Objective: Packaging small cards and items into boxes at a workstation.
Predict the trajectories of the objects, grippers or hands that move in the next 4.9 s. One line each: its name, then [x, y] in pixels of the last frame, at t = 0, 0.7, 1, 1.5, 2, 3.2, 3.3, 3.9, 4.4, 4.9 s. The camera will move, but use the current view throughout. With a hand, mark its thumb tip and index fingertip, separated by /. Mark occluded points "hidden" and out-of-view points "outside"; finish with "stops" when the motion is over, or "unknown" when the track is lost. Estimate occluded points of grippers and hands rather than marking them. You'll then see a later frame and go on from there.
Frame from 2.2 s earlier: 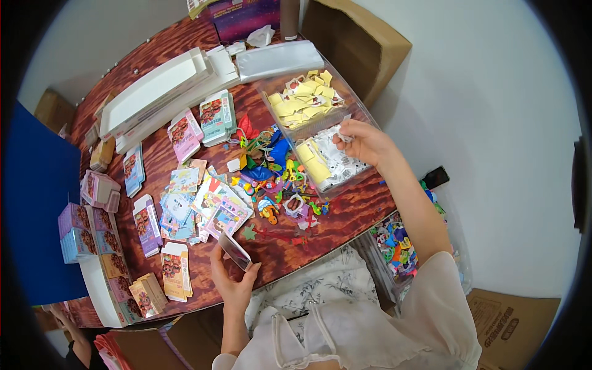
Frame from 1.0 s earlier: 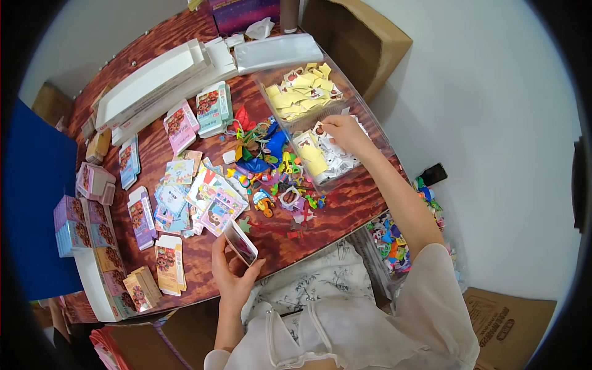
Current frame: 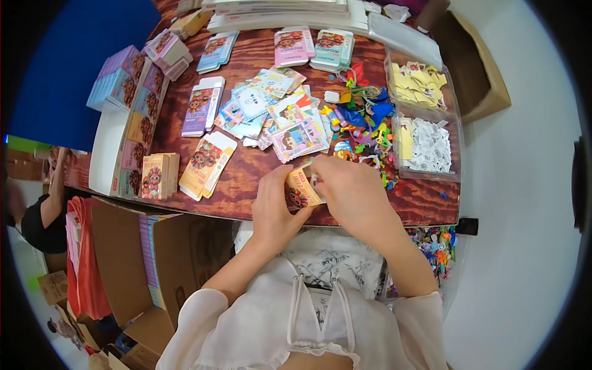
orange lion-print box: [302, 189] [280, 194] [278, 189] [265, 197] [308, 206] [312, 222] [312, 223] [296, 224] [158, 176] [146, 179]
small white packet and sticker: [314, 179] [284, 187] [287, 183] hidden hidden hidden hidden hidden hidden hidden
left hand: [307, 205]/[291, 167] [301, 209]/[271, 175] [296, 209]/[265, 175] [290, 208]/[254, 174] [302, 220]/[283, 175] [306, 227]/[300, 178] [304, 228]/[300, 180] [301, 219]/[302, 192] [174, 182]/[139, 158] [205, 200]/[163, 157]
right hand: [323, 183]/[320, 174] [300, 186]/[277, 173] [299, 190]/[294, 168] [285, 218]/[278, 200] [330, 195]/[324, 182] [330, 200]/[326, 195] [333, 205]/[327, 198] [321, 205]/[315, 198] [211, 169]/[217, 137] [232, 166]/[231, 154]

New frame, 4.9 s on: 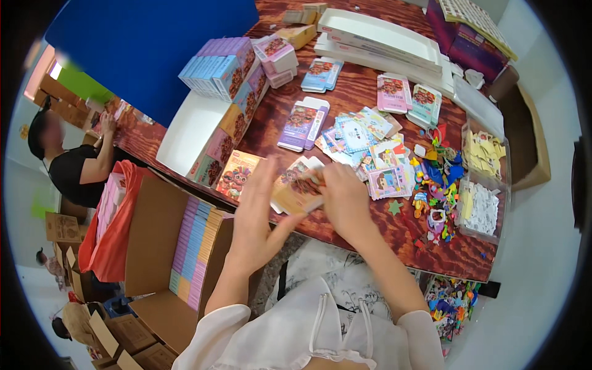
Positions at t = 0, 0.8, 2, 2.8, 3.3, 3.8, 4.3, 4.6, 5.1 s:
orange lion-print box: [300, 189] [374, 248] [372, 253] [372, 257] [369, 261] [339, 214] [346, 221] [348, 224] [346, 217]
pink cartoon girl card: [388, 181] [388, 181] [388, 181] [388, 181] [388, 181] [382, 182] [379, 189] [405, 179] [414, 180]
left hand: [300, 214]/[274, 162] [373, 256]/[384, 244] [364, 258]/[368, 224] [361, 261]/[373, 220] [360, 255]/[376, 228] [351, 243]/[339, 199] [344, 248]/[345, 202] [344, 243]/[345, 199] [350, 241]/[343, 197]
right hand: [323, 189]/[328, 178] [393, 240]/[382, 225] [385, 248]/[388, 239] [394, 257]/[391, 241] [388, 251]/[384, 237] [389, 195]/[388, 183] [389, 197]/[383, 175] [413, 183]/[415, 164] [414, 181]/[422, 164]

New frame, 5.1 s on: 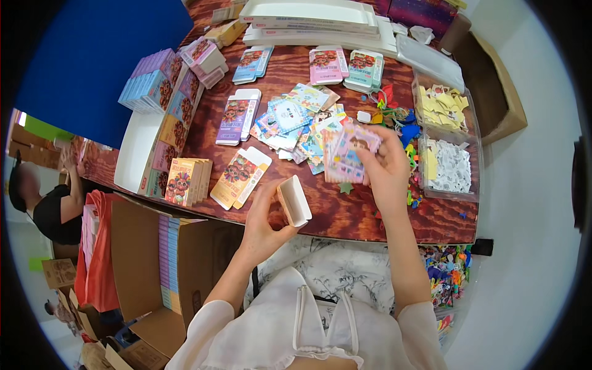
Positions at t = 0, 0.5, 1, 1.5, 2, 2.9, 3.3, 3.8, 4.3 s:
orange lion-print box: [292, 202] [288, 203] [284, 199] [281, 193] [284, 194] [288, 204] [286, 202] [276, 202] [281, 197]
pink cartoon girl card: [357, 148] [340, 124] [339, 127] [301, 191] [293, 187] hidden hidden hidden hidden
small bunch of pink cartoon cards: [337, 160] [333, 139] stops
small teal toy with cord: hidden hidden hidden hidden hidden hidden hidden [387, 107] [413, 153]
left hand: [304, 225]/[286, 181] [295, 223]/[282, 185] [297, 224]/[278, 182] [288, 210]/[269, 173] [286, 211]/[271, 176] [300, 221]/[280, 183] [299, 220]/[279, 182] [288, 220]/[270, 182] [294, 217]/[276, 179]
right hand: [358, 150]/[365, 129] [360, 123]/[360, 121] [363, 125]/[365, 125] [328, 201]/[332, 200] [298, 202]/[302, 197] [372, 184]/[376, 183] [351, 193]/[353, 186] [396, 114]/[393, 112] [424, 127]/[415, 129]

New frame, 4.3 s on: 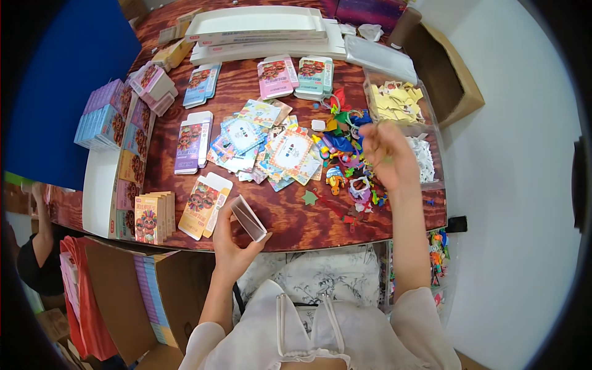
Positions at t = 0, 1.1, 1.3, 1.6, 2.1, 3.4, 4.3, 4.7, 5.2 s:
orange lion-print box: [248, 218] [253, 226] [259, 226] [263, 221] [259, 216] [265, 217] [263, 212] [281, 218] [295, 216]
small teal toy with cord: [372, 155] [326, 155] [330, 154] [317, 199] [269, 223] [277, 218] hidden hidden hidden
left hand: [265, 236]/[240, 201] [268, 242]/[243, 207] [274, 243]/[247, 204] [270, 242]/[248, 203] [264, 232]/[241, 201] [278, 236]/[253, 206] [273, 234]/[255, 201] [291, 235]/[270, 199] [307, 236]/[289, 198]
right hand: [380, 129]/[371, 131] [326, 156]/[327, 152] [333, 151]/[336, 147] [317, 196]/[318, 185] [270, 222]/[271, 216] [292, 204]/[286, 196] [282, 235]/[279, 225] [405, 165]/[403, 163] [390, 152]/[392, 149]

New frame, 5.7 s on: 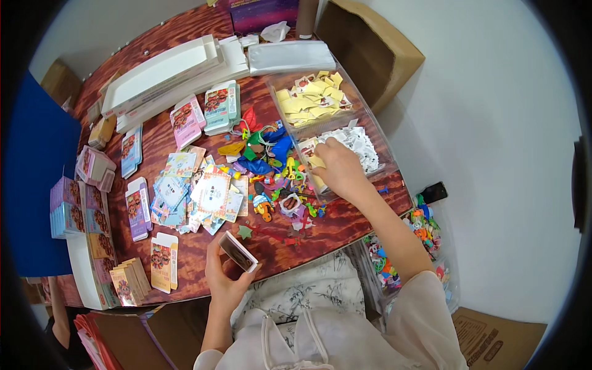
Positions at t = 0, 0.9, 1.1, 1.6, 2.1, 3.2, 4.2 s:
orange lion-print box: [238, 253] [246, 251] [245, 250] [246, 244] [249, 255] [228, 265] [202, 280]
small white packet and sticker: hidden [348, 148] [344, 148] [357, 140] [365, 146] hidden hidden
left hand: [257, 266]/[228, 236] [264, 266]/[235, 232] [263, 266]/[235, 233] [263, 262]/[234, 230] [268, 269]/[237, 238] [256, 260]/[220, 240] [245, 271]/[204, 254]
right hand: [316, 168]/[320, 156] [342, 158]/[342, 149] [339, 161]/[340, 152] [350, 145]/[352, 140] [356, 133]/[359, 133] [245, 250]/[220, 238] [241, 275]/[234, 267]

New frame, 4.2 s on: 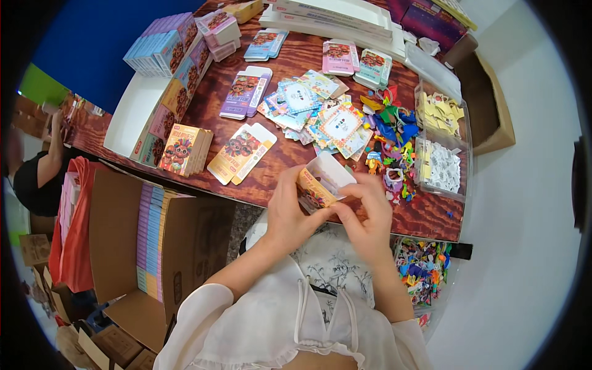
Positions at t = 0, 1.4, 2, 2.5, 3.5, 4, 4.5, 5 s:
orange lion-print box: [321, 183] [340, 222] [332, 225] [309, 188] [172, 143] stops
orange lion-print box: [241, 153] [241, 153] [241, 153] [241, 153] [275, 188] [309, 213] [316, 218] [322, 218]
left hand: [329, 207]/[306, 167] [326, 232]/[330, 185] [323, 227]/[331, 187] [317, 221]/[306, 169] [291, 212]/[272, 156] [319, 217]/[321, 198] [310, 206]/[328, 202] [305, 218]/[314, 188]
right hand: [339, 204]/[341, 193] [355, 210]/[352, 203] [356, 225]/[349, 210] [329, 187]/[329, 168] [300, 180]/[287, 152] [332, 206]/[327, 179] [337, 206]/[335, 191] [345, 203]/[341, 193]

